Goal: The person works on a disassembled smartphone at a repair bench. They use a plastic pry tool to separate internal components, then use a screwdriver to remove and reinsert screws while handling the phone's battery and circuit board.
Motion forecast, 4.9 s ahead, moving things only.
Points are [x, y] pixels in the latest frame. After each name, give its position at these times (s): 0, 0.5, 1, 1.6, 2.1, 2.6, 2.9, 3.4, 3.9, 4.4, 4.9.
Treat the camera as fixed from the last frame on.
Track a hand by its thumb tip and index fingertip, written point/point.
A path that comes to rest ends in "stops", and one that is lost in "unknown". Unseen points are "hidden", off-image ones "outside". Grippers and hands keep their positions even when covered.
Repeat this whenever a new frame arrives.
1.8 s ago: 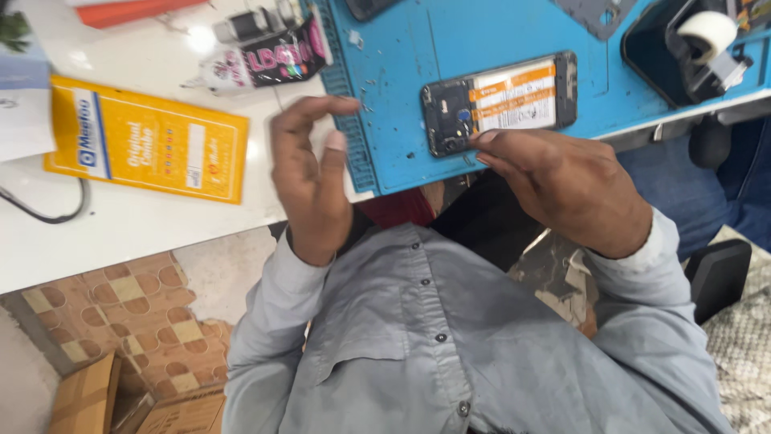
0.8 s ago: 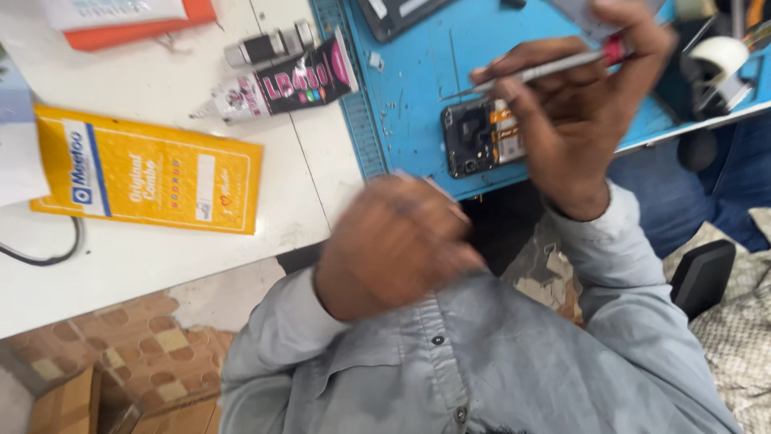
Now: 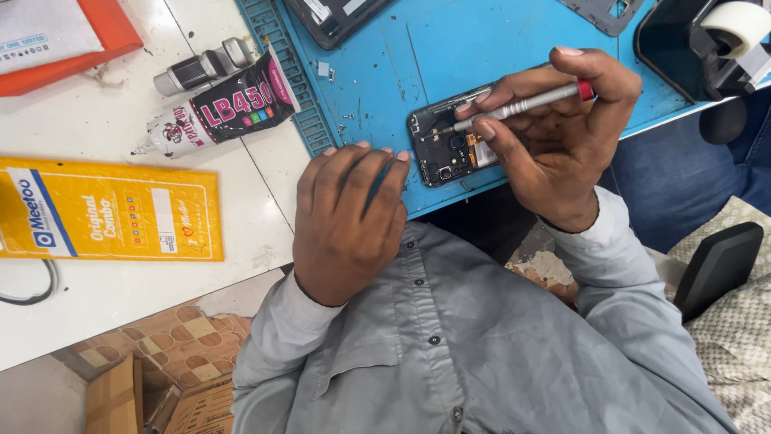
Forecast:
silver precision screwdriver with red cap: [518, 107] [514, 111] [516, 116] [519, 128] [515, 134] [486, 140] [483, 143] [499, 137] [446, 186] [513, 136] [518, 111]
left hand: [393, 196]/[399, 162] [396, 185]/[410, 142] [402, 182]/[419, 140] [400, 188]/[406, 139] [404, 186]/[402, 151] [408, 197]/[401, 175] [413, 202]/[400, 184] [390, 193]/[386, 181] [348, 195]/[344, 176] [357, 196]/[352, 179] [361, 196]/[356, 179]
right hand: [486, 112]/[552, 49] [482, 112]/[545, 58] [480, 118]/[549, 67] [485, 132]/[551, 91] [484, 136]/[549, 93] [459, 151]/[525, 74] [458, 152]/[519, 75] [469, 142]/[543, 75] [425, 190]/[459, 152] [486, 137]/[558, 87] [491, 111]/[558, 59]

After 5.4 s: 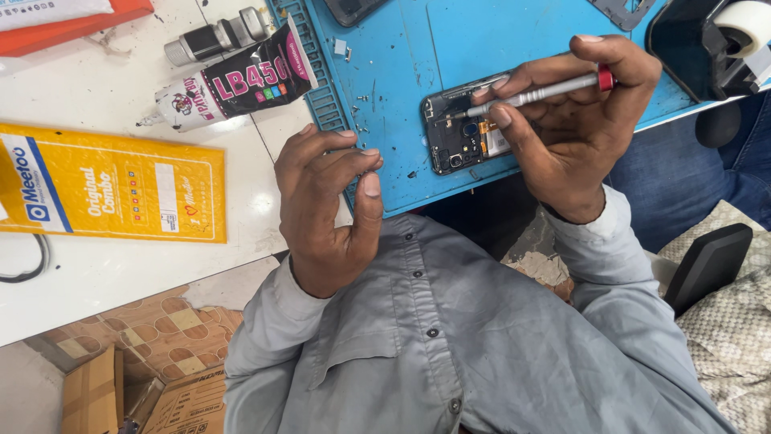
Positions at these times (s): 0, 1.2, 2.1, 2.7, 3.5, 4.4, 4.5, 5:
silver precision screwdriver with red cap: [532, 96] [535, 105] [532, 113] [532, 112] hidden hidden hidden [466, 134]
right hand: [503, 96]/[579, 44] [507, 107]/[582, 58] [500, 114]/[582, 69] [501, 117]/[577, 72] [449, 160]/[469, 135] [432, 178]/[464, 131] [440, 156]/[471, 117] [444, 142]/[476, 118]

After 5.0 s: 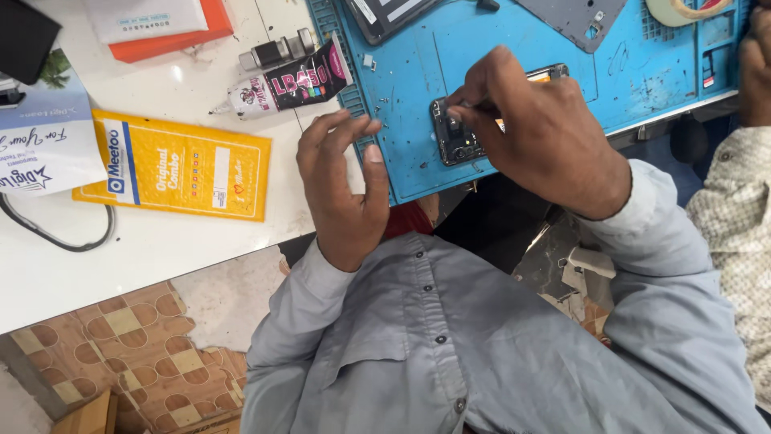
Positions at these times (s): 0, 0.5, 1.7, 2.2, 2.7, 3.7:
silver precision screwdriver with red cap: [472, 106] [455, 53] [627, 80] [657, 77] [651, 74] hidden
left hand: [374, 150]/[364, 121] [397, 137]/[376, 91] [413, 147]/[406, 110] [557, 144]/[564, 95] [560, 140]/[566, 91] [504, 164]/[509, 118]
right hand: [454, 116]/[479, 90] [438, 63]/[468, 2] [599, 82]/[718, 37] [612, 86]/[731, 36] [605, 82]/[717, 33] [626, 53]/[650, 19]

